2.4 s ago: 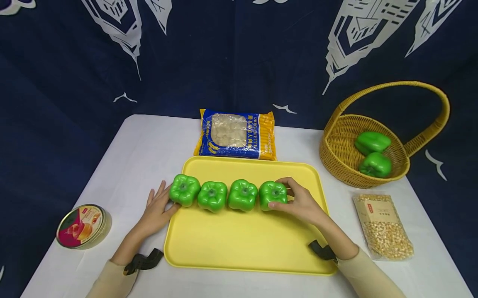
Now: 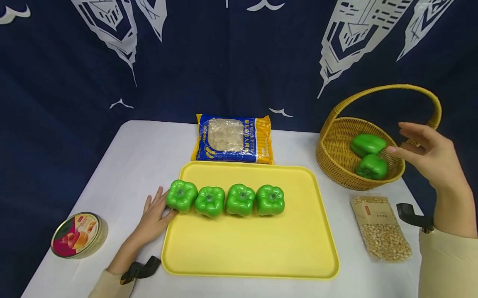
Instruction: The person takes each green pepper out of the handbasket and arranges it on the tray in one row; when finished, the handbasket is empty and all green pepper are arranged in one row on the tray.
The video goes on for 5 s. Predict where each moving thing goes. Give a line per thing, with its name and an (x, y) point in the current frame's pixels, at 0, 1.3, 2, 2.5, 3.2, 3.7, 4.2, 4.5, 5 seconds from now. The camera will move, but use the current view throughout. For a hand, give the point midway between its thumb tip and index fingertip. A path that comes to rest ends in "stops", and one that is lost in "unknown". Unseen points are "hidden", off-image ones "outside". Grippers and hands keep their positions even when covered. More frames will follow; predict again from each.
green bell pepper: (372, 167) (372, 167) (371, 167) (367, 166) (364, 162) (363, 162) (365, 161) (368, 158) (375, 151)
right hand: (399, 135) (389, 150) (376, 158) (370, 161) (369, 161) (367, 160) (372, 159) (378, 154) (387, 150)

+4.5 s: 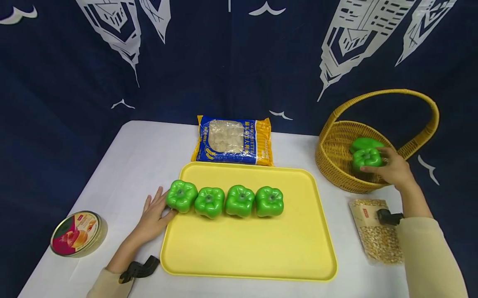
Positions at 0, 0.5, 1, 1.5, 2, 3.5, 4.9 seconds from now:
green bell pepper: (367, 161) (374, 154) (377, 155) (355, 171) (311, 194) (297, 202) (297, 202)
right hand: (376, 157) (386, 153) (388, 154) (364, 168) (320, 193) (311, 200) (401, 129)

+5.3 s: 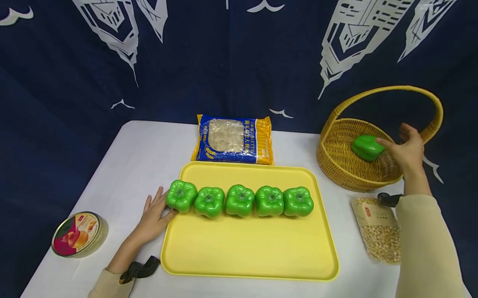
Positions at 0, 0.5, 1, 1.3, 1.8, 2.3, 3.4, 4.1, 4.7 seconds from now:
green bell pepper: (368, 147) (369, 147) (369, 147) (368, 146) (364, 146) (366, 143) (401, 166) (354, 184) hidden
right hand: (397, 130) (387, 140) (384, 145) (382, 146) (380, 143) (382, 138) (415, 160) (362, 183) unknown

